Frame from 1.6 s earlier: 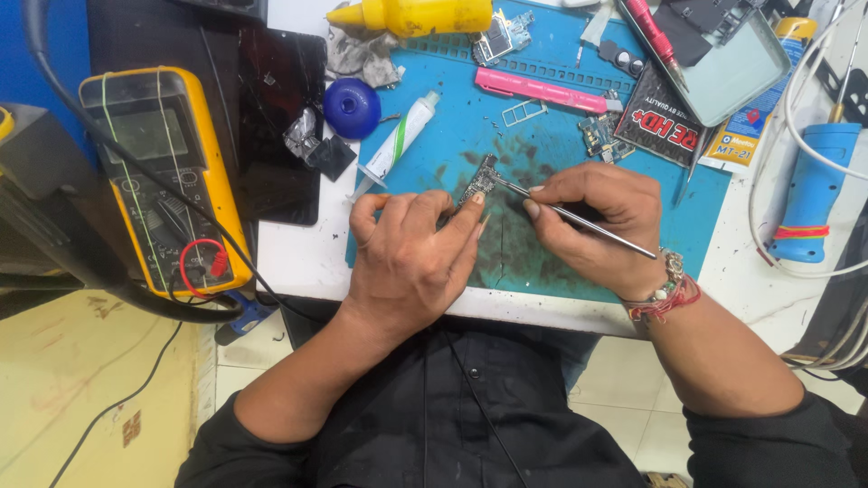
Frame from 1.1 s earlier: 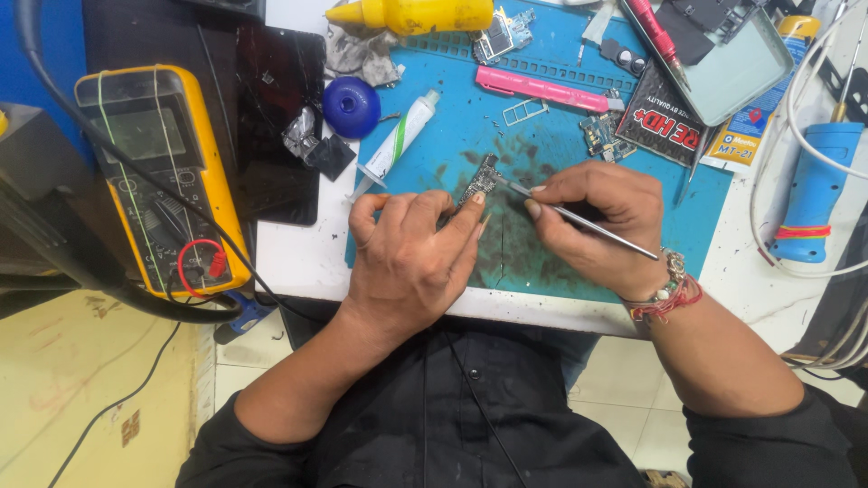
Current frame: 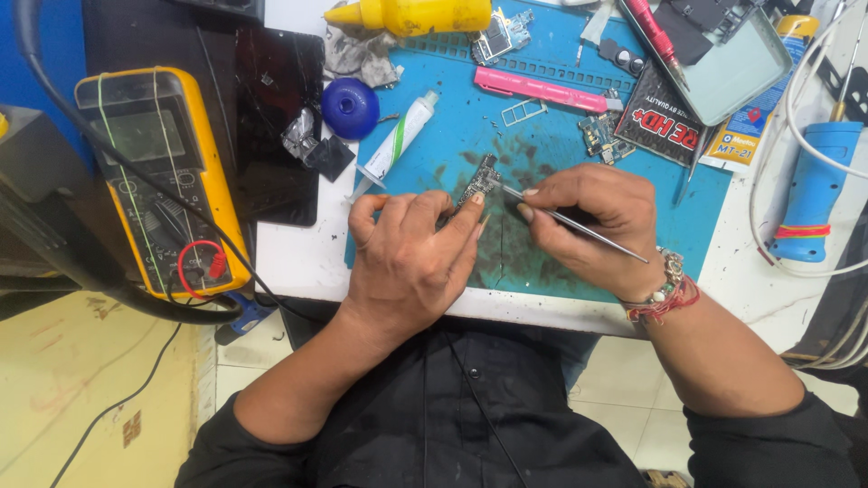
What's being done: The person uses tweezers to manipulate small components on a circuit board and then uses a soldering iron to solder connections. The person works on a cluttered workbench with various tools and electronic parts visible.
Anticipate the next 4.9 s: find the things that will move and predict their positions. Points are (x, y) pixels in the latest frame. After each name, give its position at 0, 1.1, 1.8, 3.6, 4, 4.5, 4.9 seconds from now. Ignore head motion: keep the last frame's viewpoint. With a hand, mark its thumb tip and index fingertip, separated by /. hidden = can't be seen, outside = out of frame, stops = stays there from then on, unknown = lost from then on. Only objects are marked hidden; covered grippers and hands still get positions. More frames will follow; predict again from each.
metal tweezers: (570, 221) (571, 221) (573, 221) (613, 230) (627, 181) (596, 198) (594, 207)
narrow phone circuit board: (473, 187) (473, 187) (473, 187) (473, 187) (473, 187) (479, 213) (478, 208)
left hand: (476, 232)/(475, 198) (476, 231)/(476, 197) (478, 230)/(477, 198) (563, 1)/(541, 13) (477, 123)/(489, 104) (459, 154)/(482, 140) (467, 148)/(479, 131)
right hand: (531, 213)/(534, 198) (532, 215)/(535, 199) (533, 213)/(537, 200) (553, 185)/(561, 183) (574, 178)/(571, 170) (541, 195)/(552, 181) (537, 198)/(546, 184)

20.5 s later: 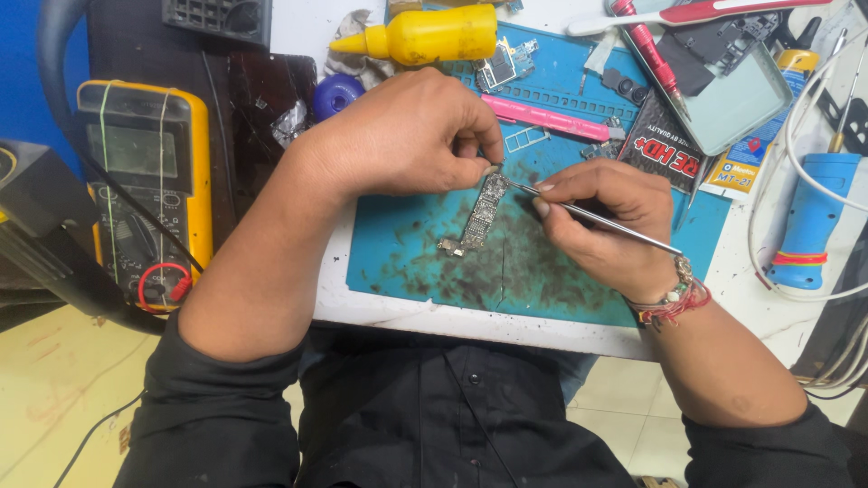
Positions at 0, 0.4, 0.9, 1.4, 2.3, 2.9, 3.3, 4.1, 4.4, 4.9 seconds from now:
metal tweezers: (594, 217) (595, 218) (598, 219) (602, 221) (571, 226) (558, 236) (599, 209) (583, 208) (603, 198) (611, 195)
narrow phone circuit board: (481, 214) (480, 214) (481, 214) (481, 214) (504, 215) (500, 207) (510, 188) (510, 188) (510, 188) (504, 182)
plastic flux syringe: hidden hidden hidden hidden (373, 191) (389, 191) (421, 206) (421, 211) (395, 186) (377, 191)
left hand: (476, 172)/(485, 157) (476, 171)/(485, 157) (476, 171)/(485, 156) (477, 169)/(485, 157) (506, 322)/(508, 267) (400, 199)/(388, 173) (428, 208)/(425, 187) (434, 209)/(428, 189) (414, 191)/(401, 166) (478, 224)/(464, 197)
right hand: (547, 208)/(548, 194) (547, 208)/(551, 196) (545, 213)/(547, 201) (547, 208)/(555, 202) (508, 234)/(533, 189) (519, 228)/(524, 180) (555, 214)/(548, 189) (539, 216)/(534, 192) (564, 206)/(557, 177) (572, 184)/(562, 155)

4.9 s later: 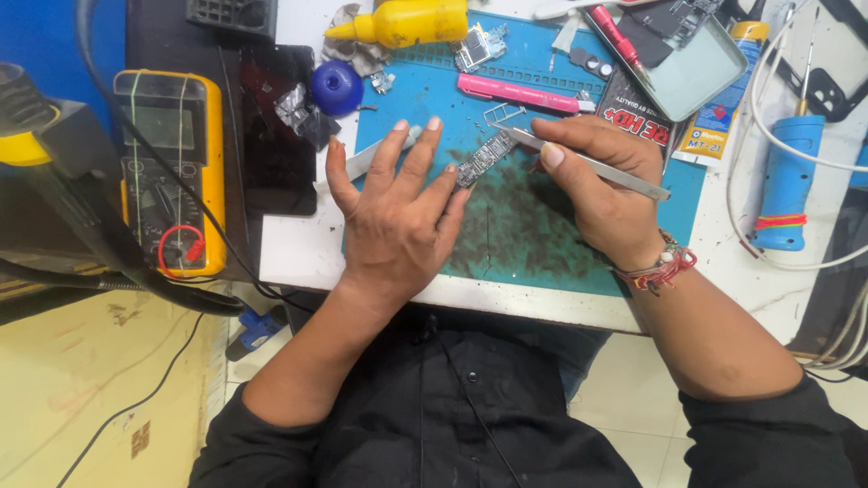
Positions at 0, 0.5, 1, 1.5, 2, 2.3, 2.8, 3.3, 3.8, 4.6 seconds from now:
metal tweezers: (583, 161) (565, 187) (547, 207) (542, 207) (539, 212) (539, 209) (539, 205) (545, 201) (576, 180) (568, 190)
narrow phone circuit board: (487, 155) (490, 141) (490, 141) (490, 141) (489, 148) (477, 140) (477, 140) (478, 139) (475, 135) (475, 129)
left hand: (464, 195)/(452, 172) (469, 209)/(448, 186) (467, 212)/(462, 187) (468, 213)/(461, 188) (465, 208)/(452, 185) (458, 201)/(450, 187) (459, 200)/(454, 186) (459, 200)/(456, 184) (459, 156)/(460, 126) (456, 125)/(472, 100)
right hand: (547, 153)/(538, 128) (525, 182)/(529, 171) (514, 198)/(514, 187) (515, 202)/(513, 189) (514, 205)/(515, 194) (515, 202)/(515, 190) (513, 203)/(511, 191) (521, 198)/(515, 186) (543, 167)/(543, 158) (528, 186)/(532, 172)

